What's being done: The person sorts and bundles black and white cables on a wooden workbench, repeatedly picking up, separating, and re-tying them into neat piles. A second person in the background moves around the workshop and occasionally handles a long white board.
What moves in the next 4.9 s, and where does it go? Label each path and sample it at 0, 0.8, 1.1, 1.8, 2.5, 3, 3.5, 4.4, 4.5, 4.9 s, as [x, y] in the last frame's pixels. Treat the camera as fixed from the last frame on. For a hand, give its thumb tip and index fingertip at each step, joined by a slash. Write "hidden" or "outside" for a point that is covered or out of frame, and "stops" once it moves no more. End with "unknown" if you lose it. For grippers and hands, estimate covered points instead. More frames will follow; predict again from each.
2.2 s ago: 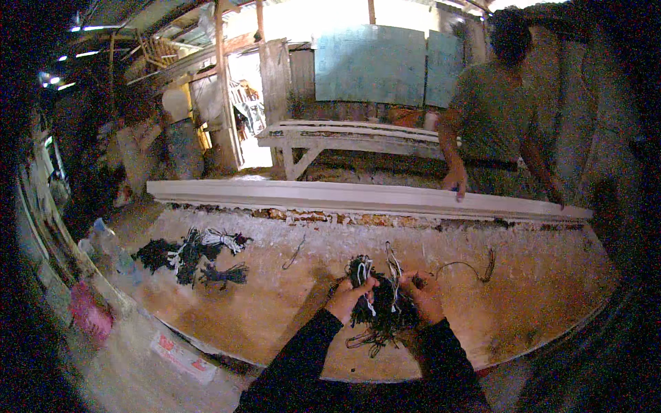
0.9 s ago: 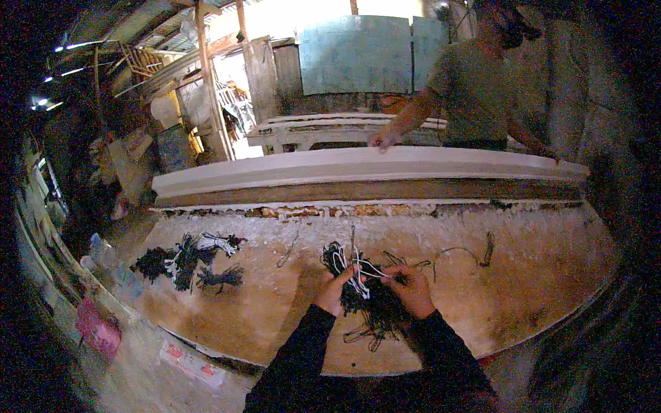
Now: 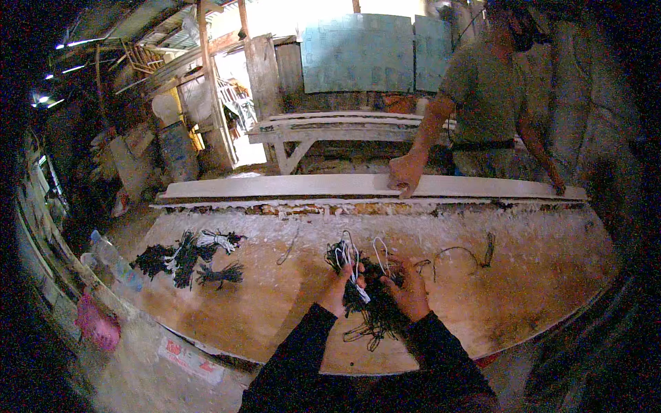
bundle of black and white cords: [348, 264] [351, 265] [354, 269] [352, 267] [361, 270] [354, 269] [343, 266] stops
left hand: [345, 263]/[358, 269] [362, 274]/[362, 269] [365, 275]/[367, 273] [362, 270]/[362, 269] [374, 281]/[370, 273] [363, 274]/[362, 275] [351, 264]/[354, 267] stops
right hand: [385, 278]/[392, 261] [390, 272]/[396, 264] [384, 276]/[391, 266] [376, 288]/[375, 276] [374, 286]/[374, 279] [375, 289]/[374, 279] [375, 288]/[379, 280] [378, 283]/[380, 283] [380, 281]/[382, 281] [391, 269]/[395, 272]

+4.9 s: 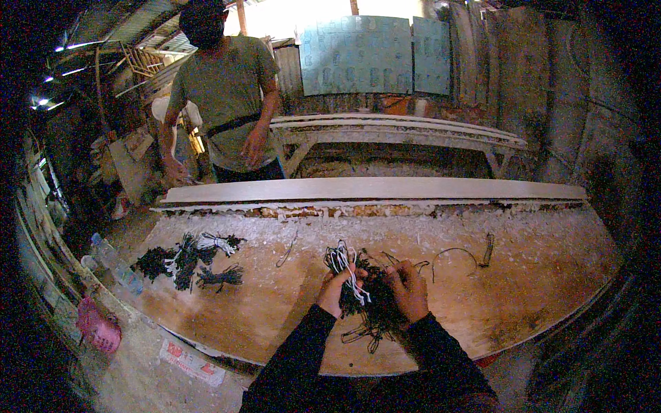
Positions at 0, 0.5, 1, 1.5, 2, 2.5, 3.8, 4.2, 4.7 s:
bundle of black and white cords: [344, 268] [333, 267] [371, 285] [374, 281] [367, 275] [368, 280] [348, 270] [360, 271] [352, 270]
left hand: [350, 267]/[355, 268] [335, 261]/[344, 263] [364, 272]/[376, 282] [382, 294]/[380, 290] [366, 276]/[369, 285] [377, 280]/[379, 281] [358, 273]/[361, 274] [373, 278]/[372, 279] [359, 271]/[360, 273]
right hand: [389, 270]/[394, 273] [382, 283]/[383, 285] [377, 292]/[387, 288] [401, 264]/[395, 268] [418, 255]/[402, 254] [387, 272]/[379, 270] [393, 276]/[395, 272] [375, 287]/[380, 284] [370, 293]/[379, 286]

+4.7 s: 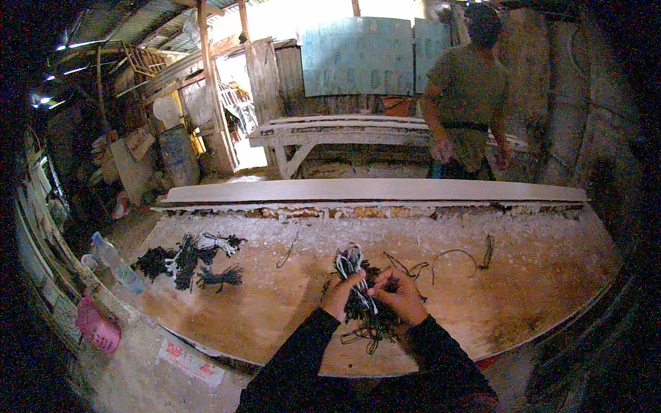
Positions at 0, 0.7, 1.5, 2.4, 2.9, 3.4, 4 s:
bundle of black and white cords: [352, 272] [315, 263] [313, 263] [349, 267] [292, 260] [322, 239] [357, 250]
left hand: [359, 272]/[360, 274] [317, 254]/[324, 259] [312, 252]/[316, 264] [361, 274]/[360, 272] [293, 248]/[296, 256] [323, 230]/[327, 241] [371, 257]/[371, 255]
right hand: [369, 294]/[379, 287] [370, 301]/[371, 298] [389, 310]/[390, 306] [373, 294]/[371, 292] [387, 286]/[382, 279] [393, 280]/[388, 271] [401, 259]/[405, 261]

